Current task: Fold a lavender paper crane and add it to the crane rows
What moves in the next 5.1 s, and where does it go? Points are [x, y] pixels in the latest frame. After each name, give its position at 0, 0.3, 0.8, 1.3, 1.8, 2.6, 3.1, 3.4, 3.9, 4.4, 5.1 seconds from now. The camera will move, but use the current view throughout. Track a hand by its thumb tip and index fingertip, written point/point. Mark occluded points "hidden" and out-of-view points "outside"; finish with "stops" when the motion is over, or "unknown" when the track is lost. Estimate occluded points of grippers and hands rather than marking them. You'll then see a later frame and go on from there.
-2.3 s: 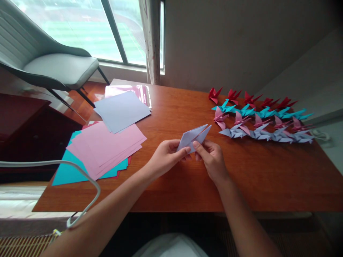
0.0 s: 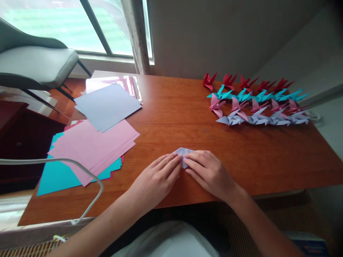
left hand: [176, 175]/[183, 165] [178, 170]/[180, 167] [180, 168]/[182, 165] [179, 165]/[182, 164] [181, 162]/[183, 163] [182, 161]/[183, 163] [181, 160]/[182, 162] [181, 160]/[182, 162] [181, 161]/[181, 163] [182, 160]/[182, 162] [175, 164]/[183, 158]
right hand: [190, 169]/[182, 164] [192, 167]/[185, 165] [192, 163]/[187, 164] [189, 164]/[186, 164] [189, 160]/[188, 162] stops

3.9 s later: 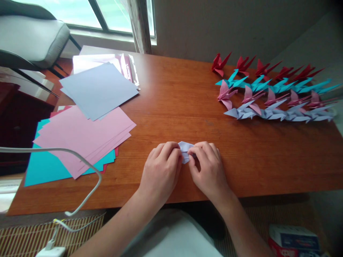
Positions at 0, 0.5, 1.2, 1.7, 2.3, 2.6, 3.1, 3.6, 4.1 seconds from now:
partly folded lavender paper crane: [185, 151] [186, 151] [185, 152] [186, 152] [186, 153] [187, 154] [177, 155] [178, 146] [182, 146]
left hand: [180, 156]/[180, 158] [182, 156]/[182, 157] [174, 160]/[183, 154] [175, 160]/[183, 154] [175, 162]/[183, 156] [176, 163]/[183, 158] [168, 154]/[171, 150] [185, 180]/[181, 162] [166, 158]/[176, 154]
right hand: [191, 156]/[188, 157] [191, 156]/[190, 156] [191, 155]/[190, 157] [200, 151]/[194, 144] [198, 159]/[192, 153] [196, 158]/[192, 152] [188, 167]/[186, 158] [190, 162]/[182, 159] [190, 159]/[182, 149]

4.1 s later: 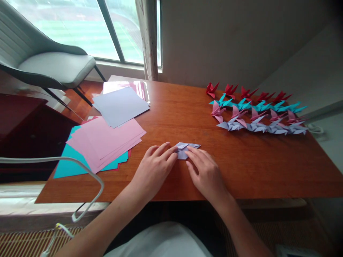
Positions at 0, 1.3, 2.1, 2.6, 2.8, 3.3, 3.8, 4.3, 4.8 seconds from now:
left hand: [171, 159]/[179, 157] [178, 160]/[181, 157] [175, 164]/[180, 159] [179, 160]/[181, 159] [179, 158]/[181, 158] [177, 156]/[178, 158] stops
right hand: [190, 162]/[183, 152] [188, 159]/[184, 158] [186, 162]/[182, 158] [188, 159]/[183, 159] stops

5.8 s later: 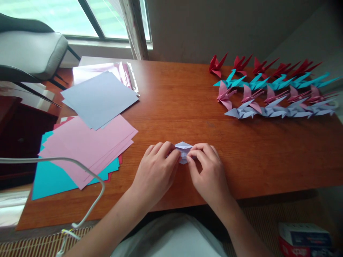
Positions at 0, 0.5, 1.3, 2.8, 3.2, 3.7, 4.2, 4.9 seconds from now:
partly folded lavender paper crane: [183, 152] [184, 151] [184, 151] [184, 153] [181, 152] [184, 155] [185, 158] [183, 163]
left hand: [177, 158]/[178, 160] [178, 156]/[177, 159] [180, 155]/[177, 158] [170, 166]/[177, 161] [180, 177]/[186, 164] [180, 176]/[186, 164] [186, 176]/[190, 157] [185, 168]/[185, 156]
right hand: [192, 157]/[188, 160] [191, 156]/[190, 160] [189, 156]/[189, 157] [202, 152]/[196, 149] [194, 158]/[189, 152] [195, 161]/[194, 159] [192, 169]/[190, 160] [195, 166]/[191, 158]

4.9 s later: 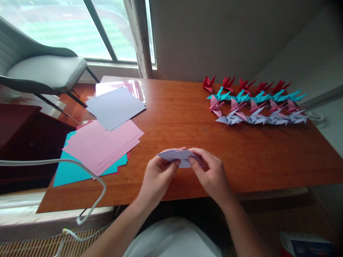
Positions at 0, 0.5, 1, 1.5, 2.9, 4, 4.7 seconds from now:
partly folded lavender paper crane: [181, 157] [183, 155] [186, 153] [184, 153] [185, 151] stops
left hand: [183, 160]/[183, 152] [165, 154]/[165, 137] [176, 171]/[184, 156] [178, 165]/[185, 158] [180, 157]/[182, 158] stops
right hand: [191, 160]/[188, 154] [191, 153]/[186, 152] [193, 150]/[190, 144] [188, 163]/[182, 156] [189, 157]/[189, 159] [195, 156]/[192, 159] [191, 154]/[191, 158]

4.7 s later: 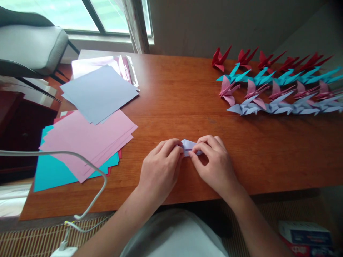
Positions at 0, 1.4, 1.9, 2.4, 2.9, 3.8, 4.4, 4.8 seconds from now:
left hand: [182, 154]/[183, 154] [183, 153]/[184, 155] [183, 153]/[184, 154] [183, 152]/[184, 153] [173, 155]/[184, 151] [186, 176]/[191, 158] [175, 160]/[185, 152] [177, 165]/[188, 158]
right hand: [194, 152]/[194, 156] [193, 152]/[195, 156] [193, 153]/[193, 152] [197, 152]/[195, 152] [194, 152]/[195, 152] [192, 162]/[192, 148] [195, 155]/[185, 147] [193, 163]/[188, 154]

